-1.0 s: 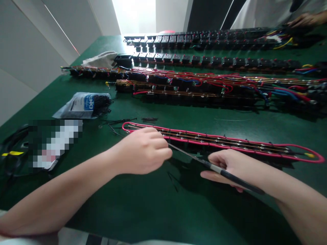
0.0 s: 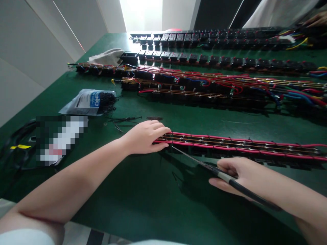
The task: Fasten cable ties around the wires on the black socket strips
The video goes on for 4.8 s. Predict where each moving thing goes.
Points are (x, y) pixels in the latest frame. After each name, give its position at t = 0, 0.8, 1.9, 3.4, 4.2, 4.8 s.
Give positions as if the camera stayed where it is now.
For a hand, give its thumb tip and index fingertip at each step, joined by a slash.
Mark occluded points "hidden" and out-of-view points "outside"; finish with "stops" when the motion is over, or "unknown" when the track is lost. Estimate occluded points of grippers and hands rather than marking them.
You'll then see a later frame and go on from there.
left hand: (167, 143)/(170, 132) (167, 142)/(170, 132) (171, 151)/(171, 153) (179, 166)/(170, 168) (178, 180)/(172, 182) (156, 176)/(156, 174)

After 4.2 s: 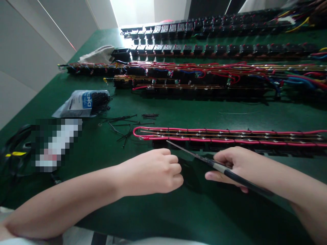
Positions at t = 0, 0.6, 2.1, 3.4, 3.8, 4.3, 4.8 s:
left hand: (177, 177)/(170, 179) (154, 173)/(154, 172) (152, 112)/(153, 113) (151, 111)/(152, 113) (154, 110)/(154, 103) (151, 108)/(152, 105) (151, 107)/(152, 107)
right hand: (201, 178)/(218, 178) (201, 177)/(216, 175) (207, 181)/(219, 177) stops

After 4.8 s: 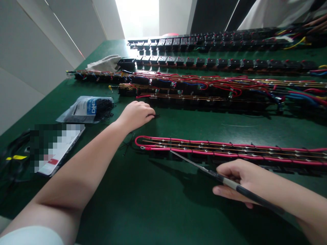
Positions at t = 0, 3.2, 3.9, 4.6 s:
scissors with black and grey handles: (217, 176) (203, 182) (197, 181) (197, 181)
black socket strip with red wire loop: (226, 150) (226, 150) (213, 149) (221, 149)
right hand: (209, 197)/(223, 192) (212, 198)/(217, 195) (224, 160)/(218, 150) (218, 154)/(220, 143)

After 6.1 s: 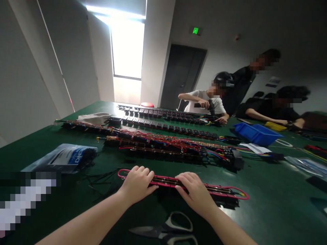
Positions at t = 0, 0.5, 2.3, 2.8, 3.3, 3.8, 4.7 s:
black socket strip with red wire loop: (176, 185) (176, 185) (174, 183) (174, 182) (175, 183) (172, 170) (171, 152)
black socket strip with multicolored wires: (176, 144) (176, 144) hidden (178, 144) (188, 146) (212, 138) (213, 142)
left hand: (157, 185)/(151, 179) (154, 185)/(150, 178) (156, 191)/(150, 176) (157, 191)/(150, 176) (157, 191)/(149, 176) (152, 174)/(145, 161) (147, 142)/(148, 136)
right hand: (176, 186)/(176, 181) (160, 177)/(165, 180) unknown

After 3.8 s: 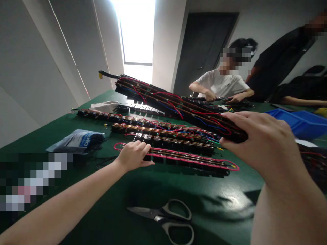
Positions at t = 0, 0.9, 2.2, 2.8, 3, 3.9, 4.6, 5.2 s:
black socket strip with red wire loop: (175, 159) (176, 141) (169, 143) stops
black socket strip with multicolored wires: (225, 125) (227, 130) (204, 174) (195, 177) (191, 177) (180, 169) (177, 168) (180, 170)
plastic bag of black cable ties: (78, 142) (78, 142) (78, 142) (78, 142) (78, 142) (78, 142) (84, 138) (90, 130)
left hand: (153, 162)/(148, 148) (151, 130)/(153, 124) (146, 195)/(139, 193) (145, 191)/(137, 191) (145, 190)/(136, 191) (124, 145)/(122, 147) (94, 136)/(89, 130) (99, 134)/(97, 125)
right hand: (225, 132)/(222, 114) (223, 138)/(216, 119) (210, 180)/(199, 169) (175, 182)/(176, 163) (161, 175)/(163, 163) (161, 172)/(164, 162) stops

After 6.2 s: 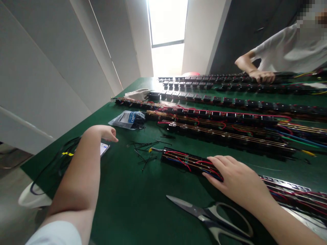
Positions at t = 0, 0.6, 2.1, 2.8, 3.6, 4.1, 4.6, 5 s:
smartphone with lit screen: (100, 152) (90, 161) stops

